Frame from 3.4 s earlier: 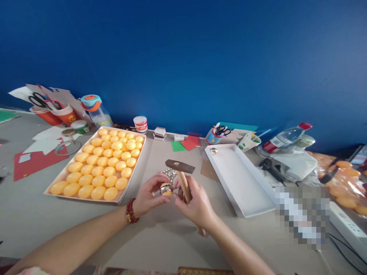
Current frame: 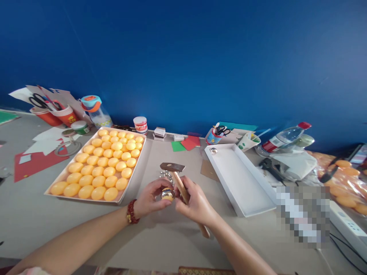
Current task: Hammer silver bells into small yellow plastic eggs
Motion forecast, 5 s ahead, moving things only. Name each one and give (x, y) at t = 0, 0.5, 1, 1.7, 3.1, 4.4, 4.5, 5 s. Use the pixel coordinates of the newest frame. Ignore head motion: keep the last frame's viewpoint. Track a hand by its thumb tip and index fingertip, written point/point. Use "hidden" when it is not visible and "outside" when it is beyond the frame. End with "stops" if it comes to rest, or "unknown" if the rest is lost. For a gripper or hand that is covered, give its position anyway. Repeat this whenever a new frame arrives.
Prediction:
wooden-handled hammer: (185, 195) (186, 194) (184, 194) (184, 195) (184, 196) (192, 187) stops
yellow plastic egg with silver bell: (167, 195) (167, 193) (167, 194) (167, 195) (168, 197) (163, 175) stops
left hand: (171, 203)/(172, 190) (170, 205)/(171, 189) (169, 205)/(171, 189) (171, 203)/(174, 192) (171, 206)/(174, 194) (162, 178)/(166, 169) stops
right hand: (180, 201)/(179, 193) (179, 199)/(178, 191) (178, 199)/(178, 192) (179, 199)/(179, 194) (180, 203)/(179, 196) (189, 189)/(188, 190) stops

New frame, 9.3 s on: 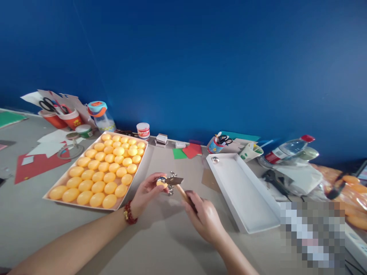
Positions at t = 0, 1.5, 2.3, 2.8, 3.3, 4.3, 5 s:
wooden-handled hammer: (189, 200) (191, 200) (192, 199) (196, 209) (197, 206) (195, 194) (197, 191)
yellow plastic egg with silver bell: (162, 183) (163, 182) (163, 182) (160, 182) (161, 188) (165, 188) (165, 191)
left hand: (164, 185)/(166, 177) (162, 184)/(165, 175) (163, 185)/(166, 175) (165, 188)/(166, 177) (164, 194)/(168, 188) (168, 195)/(171, 186) (169, 199)/(170, 187)
right hand: (187, 202)/(184, 201) (188, 202)/(186, 202) (189, 201)/(188, 202) (189, 189)/(184, 192) (190, 185)/(186, 187) (183, 182)/(183, 182) (184, 182)/(186, 182)

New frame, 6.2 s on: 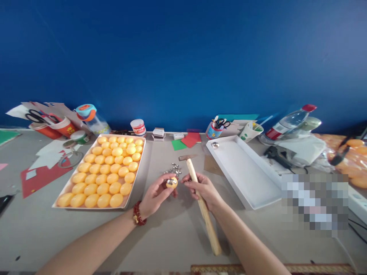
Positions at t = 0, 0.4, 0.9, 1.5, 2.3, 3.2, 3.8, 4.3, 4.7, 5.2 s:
wooden-handled hammer: (200, 198) (196, 198) (195, 201) (195, 202) (195, 203) (195, 203) (195, 203) (195, 203) (196, 202) (200, 189)
right hand: (185, 183)/(186, 181) (180, 188)/(182, 187) (181, 187)/(182, 188) (181, 186)/(182, 188) (180, 186)/(183, 187) (180, 186)/(182, 186) (180, 186)/(183, 186) (179, 186)/(182, 188) (180, 185)/(183, 187) (191, 183)/(190, 187)

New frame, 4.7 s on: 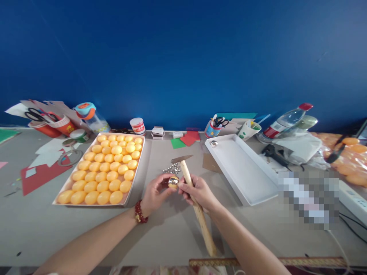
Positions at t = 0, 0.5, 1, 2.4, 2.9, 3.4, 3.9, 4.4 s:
wooden-handled hammer: (194, 199) (198, 185) (192, 185) (192, 188) (188, 187) (192, 185) (195, 194) (191, 204)
yellow plastic egg with silver bell: (173, 181) (166, 176) (162, 173) (163, 174) (162, 173) (160, 174) (167, 182) (171, 189)
left hand: (174, 188)/(174, 177) (167, 181)/(167, 171) (163, 179)/(162, 168) (164, 179)/(164, 168) (163, 178)/(164, 167) (165, 178)/(163, 167) (171, 189)/(167, 171) (176, 199)/(174, 180)
right hand: (178, 182)/(182, 184) (189, 180)/(189, 184) (187, 186)/(187, 187) (187, 186)/(187, 188) (186, 187)/(186, 189) (187, 184)/(188, 186) (182, 181)/(182, 184) (177, 186)/(176, 186)

